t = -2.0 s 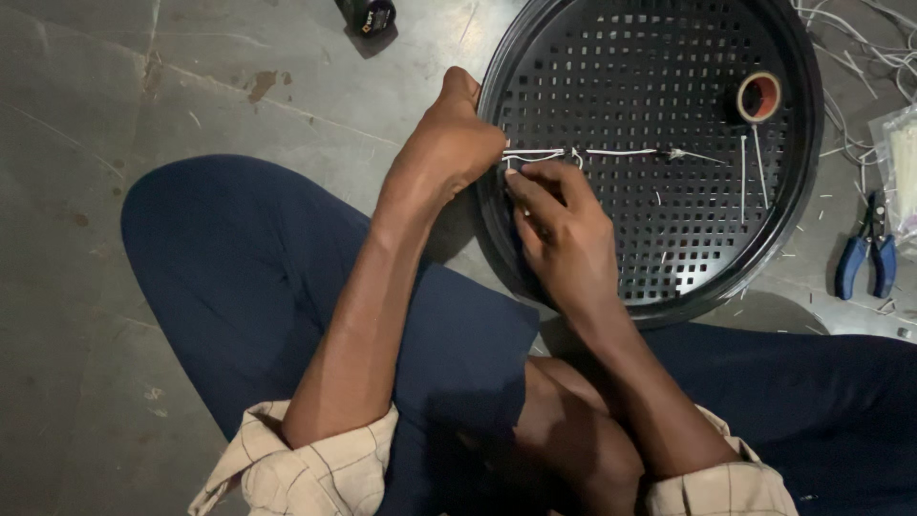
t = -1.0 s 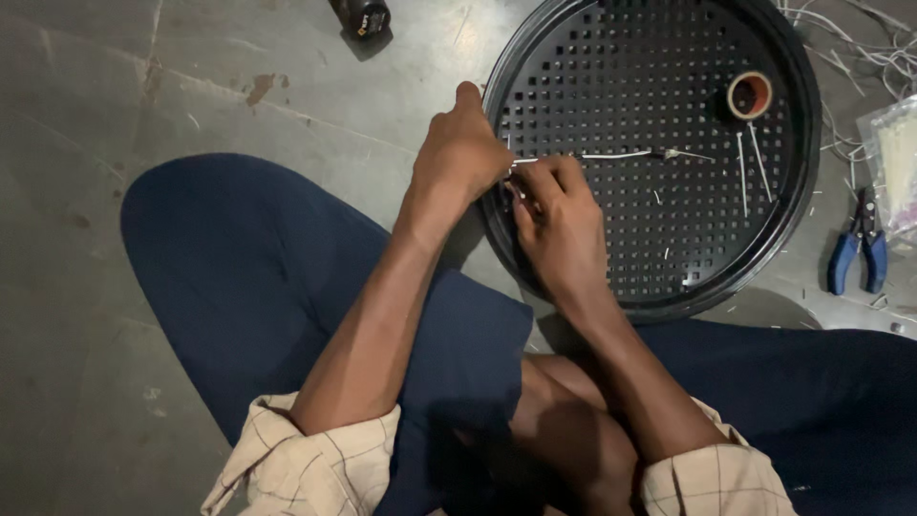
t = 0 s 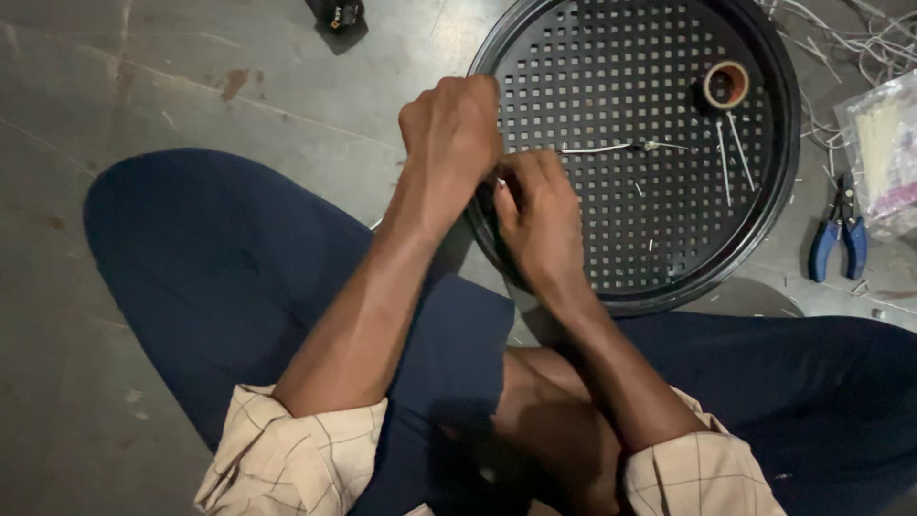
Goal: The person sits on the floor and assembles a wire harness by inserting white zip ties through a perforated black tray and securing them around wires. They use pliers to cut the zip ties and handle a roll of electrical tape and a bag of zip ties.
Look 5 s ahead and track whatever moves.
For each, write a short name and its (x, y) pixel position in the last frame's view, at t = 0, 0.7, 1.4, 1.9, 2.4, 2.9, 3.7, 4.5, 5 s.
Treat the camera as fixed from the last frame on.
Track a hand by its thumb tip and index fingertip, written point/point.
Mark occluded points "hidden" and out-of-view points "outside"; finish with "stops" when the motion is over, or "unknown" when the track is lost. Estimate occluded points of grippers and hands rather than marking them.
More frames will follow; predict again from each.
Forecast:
white zip tie: hidden (510, 148) (501, 158) (502, 183) (507, 178) stops
white wire: (576, 151) (599, 148) (605, 147) (531, 151) (531, 151) (531, 151) (531, 151) (535, 156) (537, 158)
left hand: (478, 123)/(481, 116) (503, 134)/(493, 111) (493, 120)/(492, 113) (476, 127)/(457, 113) (495, 108)/(468, 145) (503, 109)/(477, 139) (511, 107)/(497, 135) (491, 117)/(461, 98) (487, 112)/(502, 98)
right hand: (504, 183)/(504, 166) (514, 154)/(522, 135) (513, 158)/(515, 150) (525, 202)/(533, 204) (518, 210)/(525, 213) (510, 216)/(520, 227) (510, 216)/(519, 228) (509, 180)/(520, 185) (504, 182)/(515, 187)

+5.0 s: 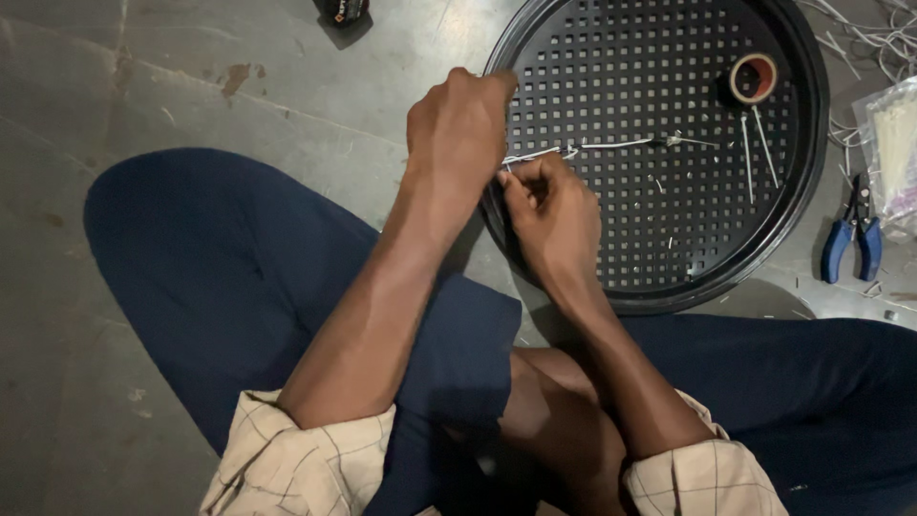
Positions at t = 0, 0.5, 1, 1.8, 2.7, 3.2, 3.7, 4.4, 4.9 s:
white wire: (540, 153) (588, 145) stops
left hand: (489, 105)/(505, 91) (509, 131)/(508, 118) (517, 123)/(526, 118) (512, 124)/(518, 124) (518, 136)/(523, 126) (514, 139)/(523, 128) (517, 138)/(524, 132) (518, 141)/(522, 132) (520, 145)/(518, 136)
right hand: (506, 178)/(518, 183) (523, 167)/(525, 161) (527, 163)/(532, 157) stops

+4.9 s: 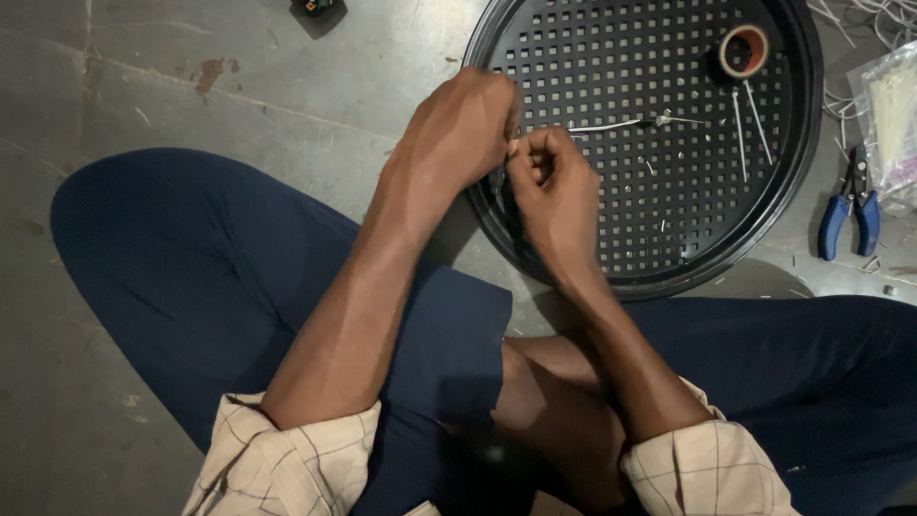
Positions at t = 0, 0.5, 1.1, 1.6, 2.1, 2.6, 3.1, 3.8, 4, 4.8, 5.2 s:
white zip tie: hidden hidden (505, 150) (493, 161) (492, 164) (491, 161) (493, 156) (497, 149) stops
white wire: (582, 129) (578, 130) (578, 131) (525, 134) (504, 129) (616, 118) (612, 120) (513, 126) (522, 126) (621, 116) (525, 133)
left hand: (507, 135)/(505, 125) (505, 139)/(502, 124) (486, 126)/(497, 113) (483, 122)/(484, 93) (476, 131)/(478, 106) (476, 107)/(472, 89) (479, 119)/(452, 68) (474, 107)/(453, 71) (471, 111)/(453, 68) (480, 115)/(456, 72) (467, 118)/(476, 83)
right hand: (517, 150)/(517, 153) (518, 145)/(516, 152) (518, 161)/(520, 164) (574, 159)/(572, 116) (528, 152)/(512, 123) (510, 154)/(502, 119) (525, 167)/(503, 133) (536, 120)/(529, 108) (557, 105)/(554, 101) (525, 159)/(505, 129) (669, 101)/(674, 92)

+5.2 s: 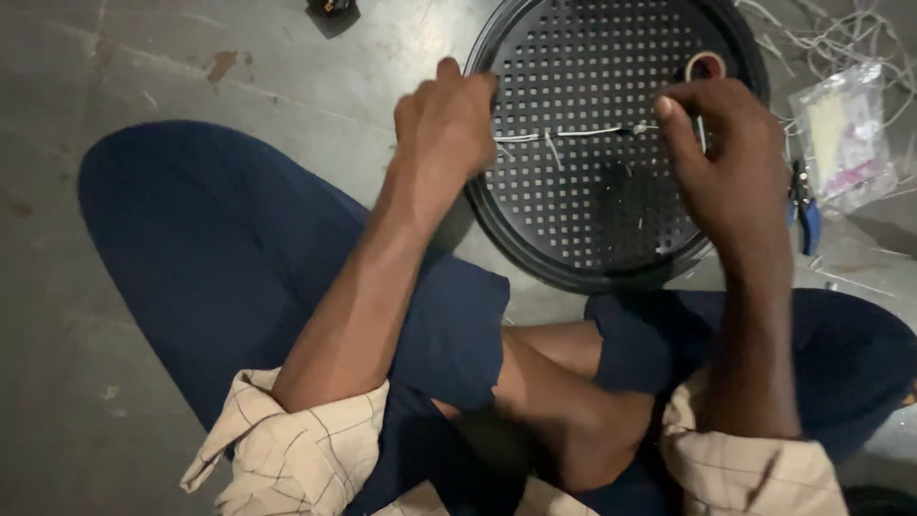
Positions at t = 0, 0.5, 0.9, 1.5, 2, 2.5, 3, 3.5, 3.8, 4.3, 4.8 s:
blue-handled cutting pliers: (804, 209) (804, 209) (804, 209) (804, 209) (804, 209) (804, 209) (823, 208) (745, 211) (582, 212) (561, 198) (558, 192)
white wire: (526, 138) (520, 129) (518, 132) (534, 129) (553, 134) (582, 139) stops
left hand: (472, 121)/(481, 88) (487, 123)/(491, 130) (484, 127)/(490, 122) (486, 127)/(495, 114) (523, 134)/(530, 122) (547, 152)/(548, 134) (554, 140)/(547, 131) (552, 124)/(550, 120) stops
right hand: (665, 109)/(669, 101) (514, 199)/(535, 125) (505, 201)/(520, 135) (565, 156)/(583, 96) (574, 133)/(580, 122) (795, 201)/(848, 185) (799, 206)/(849, 200) (720, 175)/(713, 139) (567, 199)/(548, 202) (565, 187)/(542, 194) (568, 177)/(549, 195)

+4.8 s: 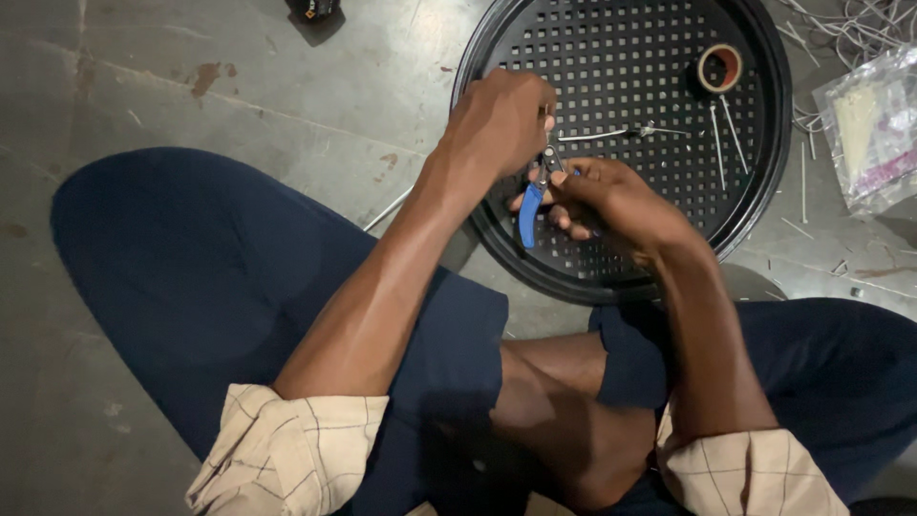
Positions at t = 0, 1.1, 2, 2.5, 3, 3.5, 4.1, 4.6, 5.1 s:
blue-handled cutting pliers: (545, 186) (562, 177) (509, 197) (489, 200) (489, 195) (588, 186) (641, 174) (633, 170) (701, 163)
white wire: (570, 138) (575, 136) (528, 147) (524, 150) stops
left hand: (544, 120)/(544, 117) (545, 116)/(548, 113) (481, 156)/(476, 133) (473, 126)/(472, 121) (475, 143)/(479, 137) (477, 57)/(475, 45) (498, 81)/(494, 80) (498, 94)/(495, 95) (475, 56)/(476, 54)
right hand: (557, 174)/(541, 193) (557, 160)/(537, 170) (509, 195)/(504, 198) (504, 181)/(494, 201) (505, 175)/(492, 195) (603, 177)/(587, 196) (657, 162)/(635, 172) (654, 158)/(643, 170) (707, 146)/(689, 157)

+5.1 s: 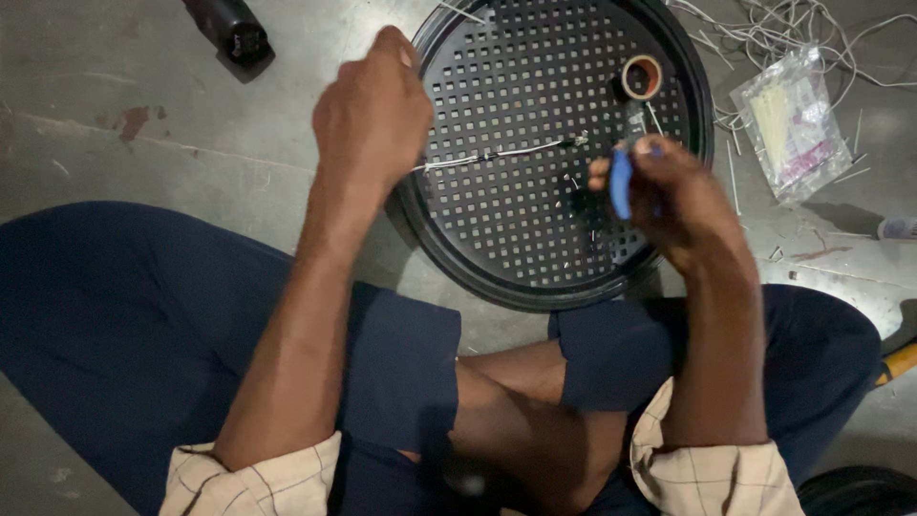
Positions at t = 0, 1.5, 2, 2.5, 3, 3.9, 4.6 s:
blue-handled cutting pliers: (632, 165) (738, 191) stops
clear plastic bag of zip ties: (792, 123) (792, 123) (792, 123) (779, 110) (701, 115) (536, 180) (541, 174)
pair of white zip ties: (652, 119) (642, 119) (858, 93) (870, 120) (882, 149) stops
left hand: (403, 67)/(406, 64) (414, 99)/(380, 108) (403, 95)/(356, 99) (401, 99)/(348, 69) (550, 139)/(523, 110) (501, 127)/(504, 144) (508, 125)/(499, 131)
right hand: (643, 144)/(627, 155) (640, 132)/(659, 133) (833, 123)/(830, 110) (754, 119)/(781, 123) (684, 120)/(704, 119) (568, 143)/(554, 151) (599, 132)/(595, 128)

